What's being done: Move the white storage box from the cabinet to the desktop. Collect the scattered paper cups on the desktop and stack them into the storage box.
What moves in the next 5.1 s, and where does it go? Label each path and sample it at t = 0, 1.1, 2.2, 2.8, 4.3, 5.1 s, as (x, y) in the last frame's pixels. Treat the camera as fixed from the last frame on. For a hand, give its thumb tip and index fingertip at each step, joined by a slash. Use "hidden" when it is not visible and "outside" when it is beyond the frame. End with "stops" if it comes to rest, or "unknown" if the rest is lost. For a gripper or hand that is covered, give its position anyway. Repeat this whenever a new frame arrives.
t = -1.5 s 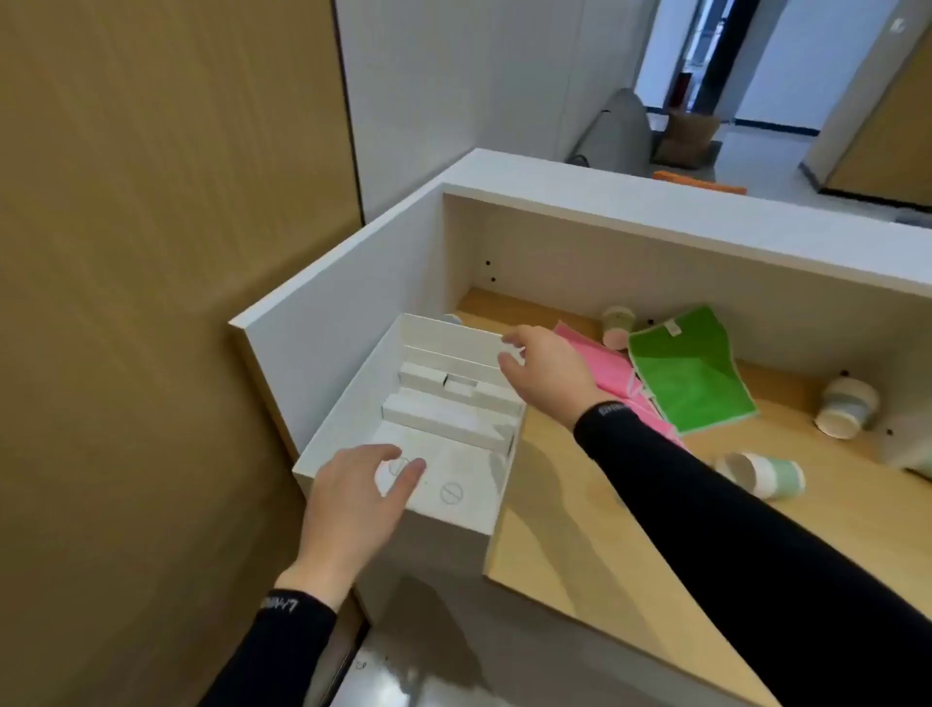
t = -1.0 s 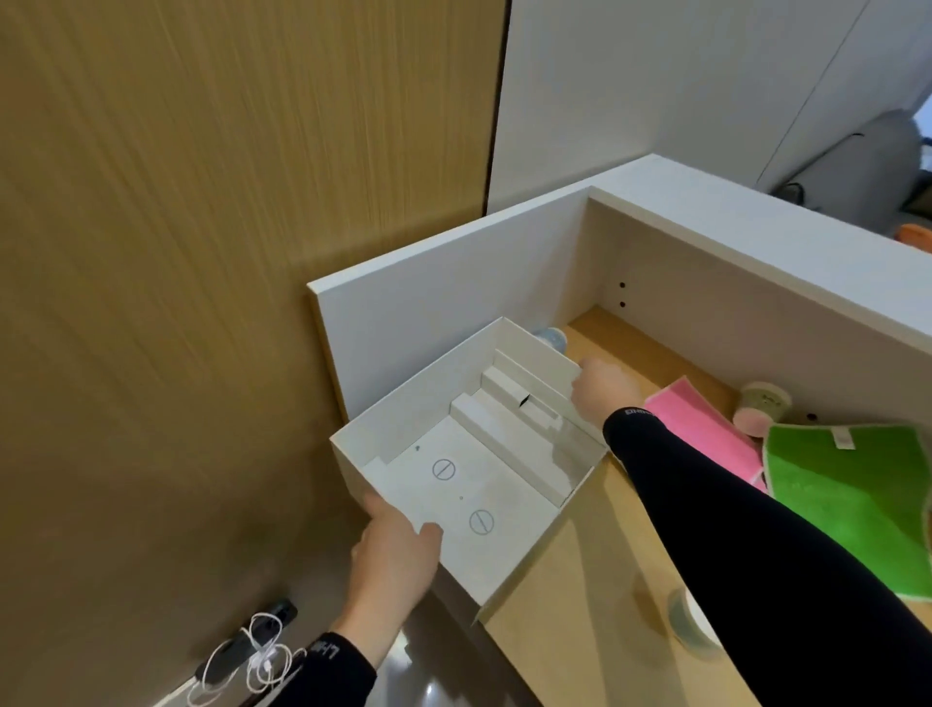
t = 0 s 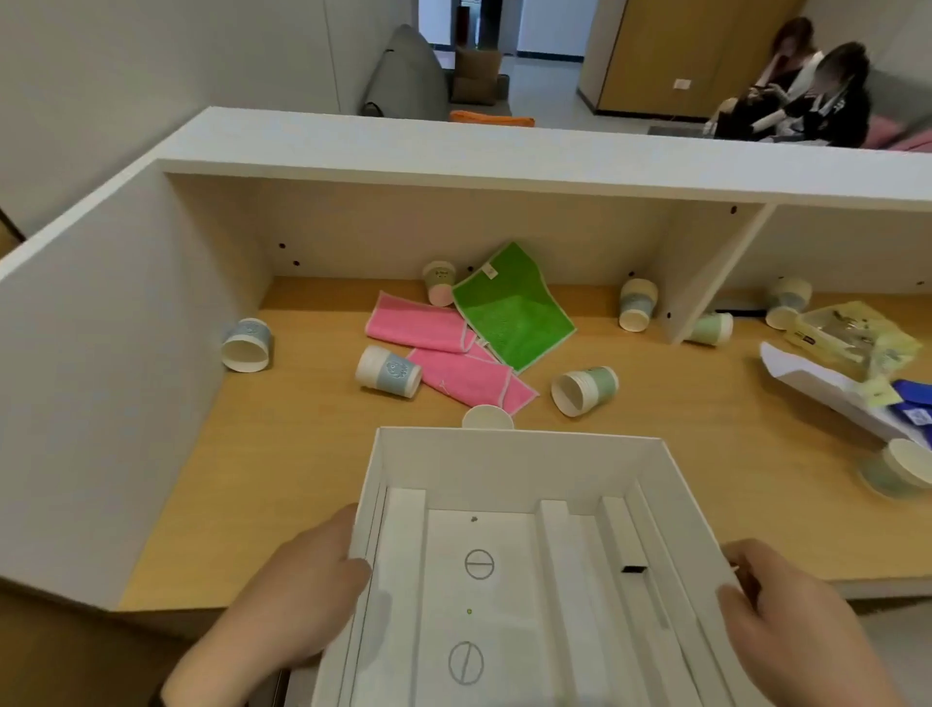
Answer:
white storage box: (524, 583) (536, 469) (549, 451) stops
stack of paper cups with green base: (585, 391) (585, 391) (557, 365) (564, 289) (459, 293) (370, 295)
blue-banded paper cup: (488, 420) (488, 420) hidden (536, 271) hidden hidden
blue-banded paper cup: (248, 346) (248, 346) (248, 346) (248, 346) (248, 346) (280, 312)
left hand: (350, 554)/(384, 504) (426, 446)/(435, 415) (500, 365)/(479, 366) (552, 276)/(526, 228) (482, 309)/(469, 247) (280, 330)/(263, 306)
right hand: (713, 579)/(704, 564) (684, 469)/(665, 439) (566, 380)/(546, 359) (521, 317)/(536, 275) (419, 325)/(441, 253) (355, 339)/(365, 271)

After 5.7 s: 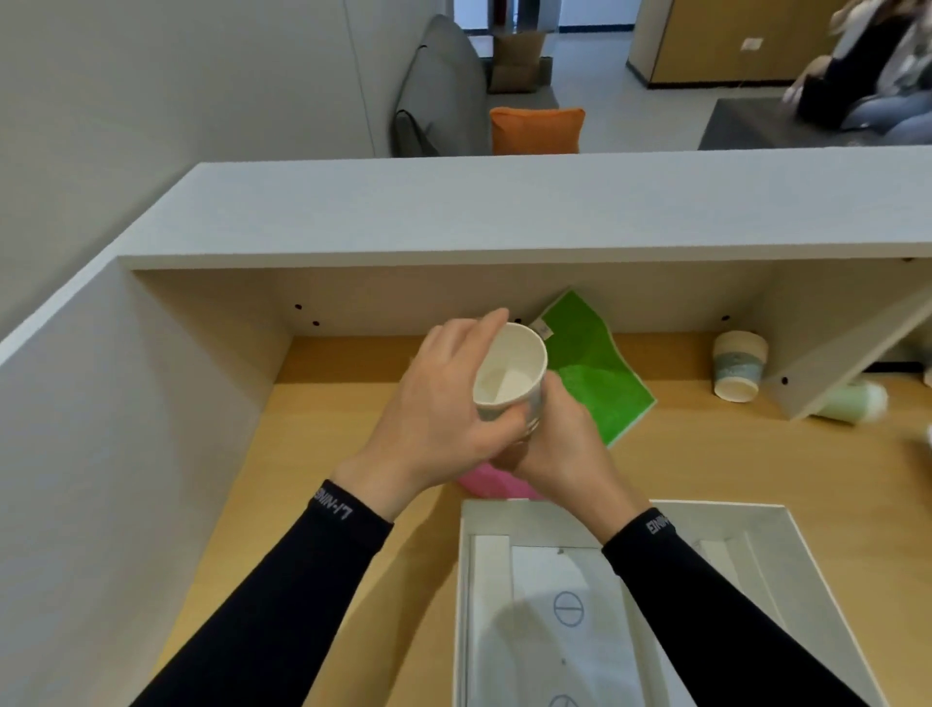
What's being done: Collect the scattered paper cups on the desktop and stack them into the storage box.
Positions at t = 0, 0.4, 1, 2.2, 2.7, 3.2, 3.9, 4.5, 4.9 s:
stack of paper cups with green base: (517, 420) (574, 398) (579, 416) (879, 423) (887, 442) (860, 465) outside outside outside
blue-banded nested paper cups: (738, 364) (738, 364) (738, 364) (738, 364) (713, 384) (891, 398) hidden hidden hidden
green-banded paper cup: (852, 402) (852, 402) (852, 402) (852, 402) (852, 402) (852, 402) (852, 402) (870, 390) outside
left hand: (527, 399)/(504, 307) (524, 343)/(496, 328) (494, 336)/(486, 338) (765, 349)/(743, 333) (757, 376)/(750, 358) (919, 400)/(888, 385) outside (879, 413)/(865, 402) outside
right hand: (477, 442)/(504, 378) (541, 433)/(575, 371) (545, 455)/(587, 387) (833, 452)/(882, 391) (848, 467)/(898, 410) (825, 477)/(851, 417) outside outside outside

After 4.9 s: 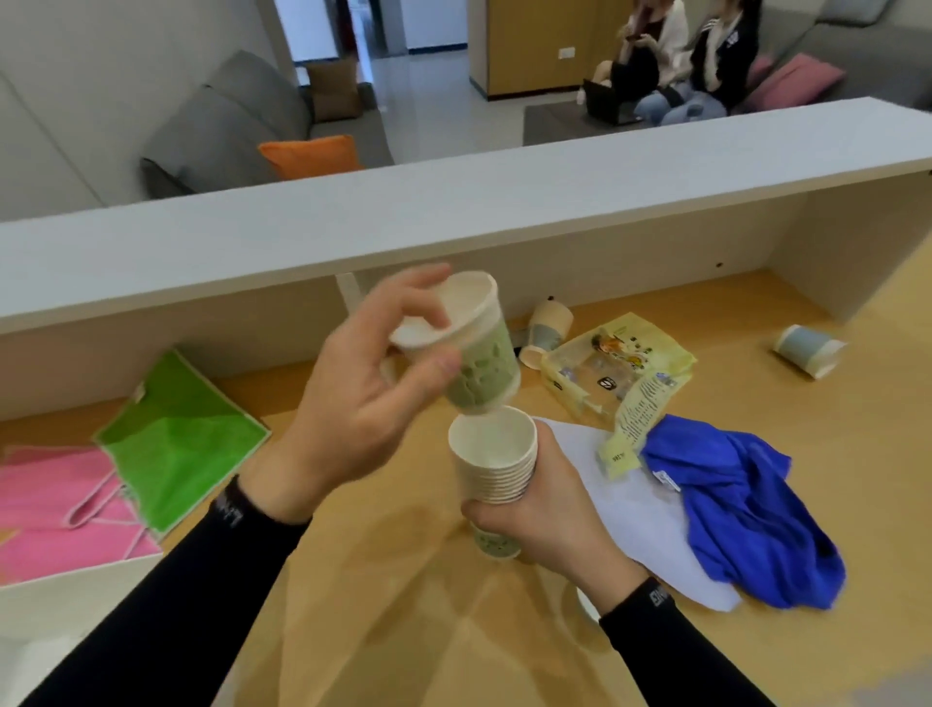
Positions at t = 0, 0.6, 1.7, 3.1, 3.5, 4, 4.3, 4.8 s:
stack of paper cups with green base: (494, 478) (622, 435) (819, 552) (667, 418) (658, 401) (681, 404) (672, 398) (756, 368)
blue-banded paper cup: (588, 603) (588, 603) (843, 702) (679, 390) hidden hidden hidden hidden
blue-banded nested paper cups: (546, 332) (546, 332) (546, 332) (546, 332) (546, 332) (553, 329) (650, 277) hidden
left hand: (454, 346)/(462, 322) (492, 477)/(498, 435) outside/(824, 651) (708, 415)/(674, 435) (558, 334)/(543, 331) (575, 336)/(554, 294) (676, 294)/(629, 232) (830, 365)/(803, 299)
right hand: (463, 508)/(494, 425) (562, 490)/(629, 391) (805, 591)/(863, 533) (654, 457)/(667, 387) (644, 425)/(669, 357) (675, 420)/(698, 357) (667, 412)/(685, 349) (759, 403)/(769, 348)

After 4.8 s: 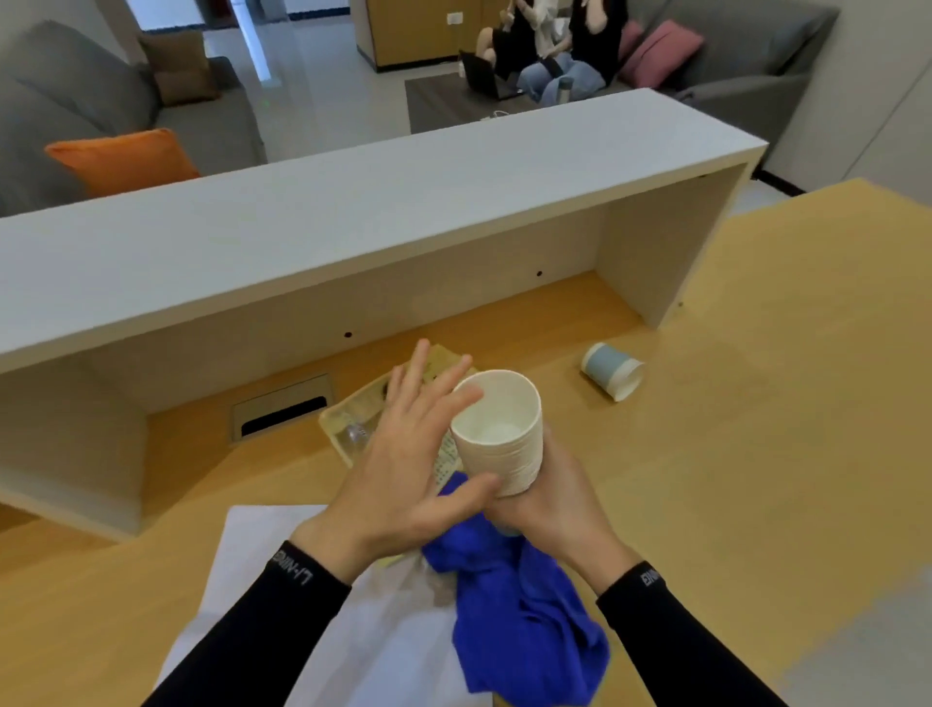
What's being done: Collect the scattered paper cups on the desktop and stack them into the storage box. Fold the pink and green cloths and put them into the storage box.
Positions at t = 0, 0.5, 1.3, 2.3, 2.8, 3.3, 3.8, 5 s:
stack of paper cups with green base: (498, 437) (659, 465) (524, 430) outside outside outside stops
blue-banded paper cup: (612, 370) (624, 376) (526, 363) hidden hidden hidden hidden hidden
left hand: (507, 474)/(495, 379) (605, 378)/(651, 332) (553, 400)/(520, 307) unknown
right hand: (475, 501)/(494, 422) (647, 493)/(687, 443) (517, 498)/(529, 432) unknown

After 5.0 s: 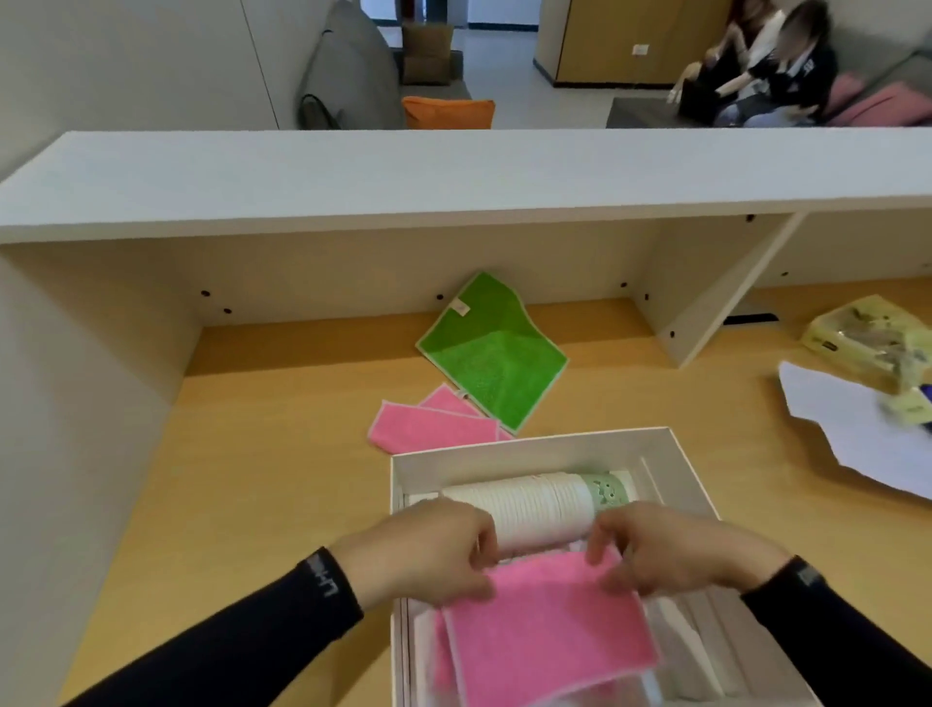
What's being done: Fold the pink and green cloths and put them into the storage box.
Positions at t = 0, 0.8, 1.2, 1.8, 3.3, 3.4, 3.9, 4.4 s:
pink cloth: (546, 627) hidden hidden hidden (524, 538) (524, 538) (524, 538) hidden
pink cloth: (437, 426) (437, 426) (437, 426) (437, 426) (463, 427) (473, 413) (501, 367) (553, 622)
green cloth: (492, 348) (497, 352) (486, 353) (442, 343) (597, 554) stops
left hand: (493, 579)/(492, 558) (470, 315)/(463, 314) (463, 310)/(479, 281) (423, 320)/(423, 274) (421, 427)/(427, 424) (426, 396)/(427, 399) (439, 334)/(432, 307) (497, 480)/(490, 459)
right hand: (599, 585)/(593, 565) (518, 382)/(532, 372) (520, 375)/(520, 355) (487, 361)/(478, 341) (514, 394)/(509, 384) (492, 404)/(495, 373) (550, 340)/(545, 330) (598, 472)/(597, 450)

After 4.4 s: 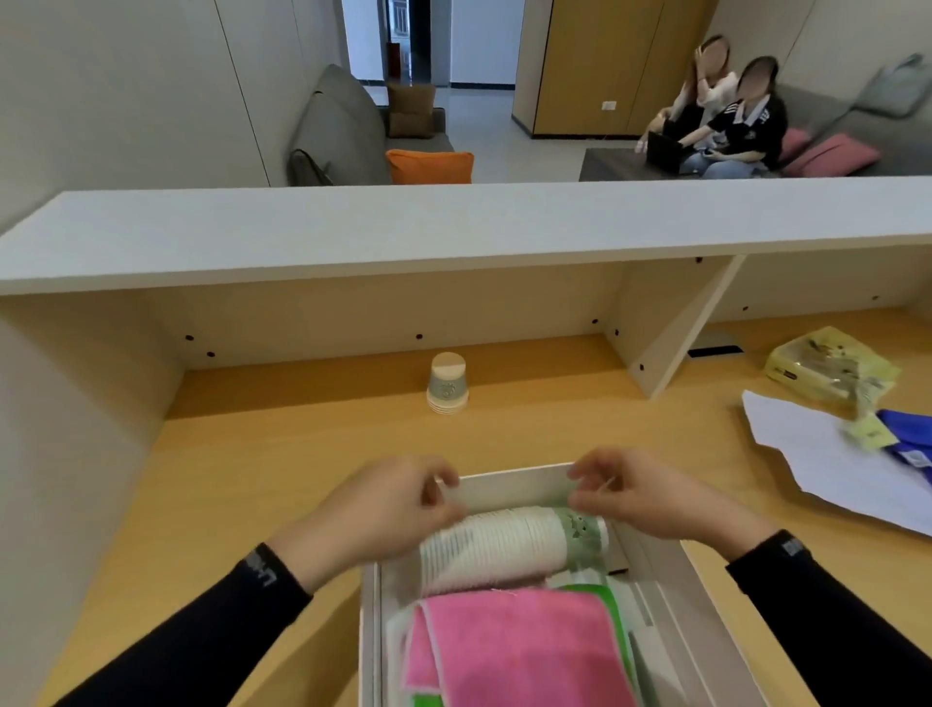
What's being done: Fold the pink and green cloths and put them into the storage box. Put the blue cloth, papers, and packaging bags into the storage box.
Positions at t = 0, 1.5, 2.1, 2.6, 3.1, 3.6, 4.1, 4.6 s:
blue-banded nested paper cups: (447, 382) (521, 474) outside stops
blue cloth: (910, 440) (910, 440) (910, 440) (910, 440) (910, 440) outside (927, 373) (612, 559)
left hand: (465, 512)/(460, 492) (538, 499)/(516, 444) (653, 498)/(634, 475) (862, 480)/(844, 470) outside outside outside (645, 571)/(602, 508)
right hand: (563, 501)/(563, 481) (563, 484)/(571, 491) (708, 489)/(702, 475) outside outside outside outside (679, 556)/(658, 516)

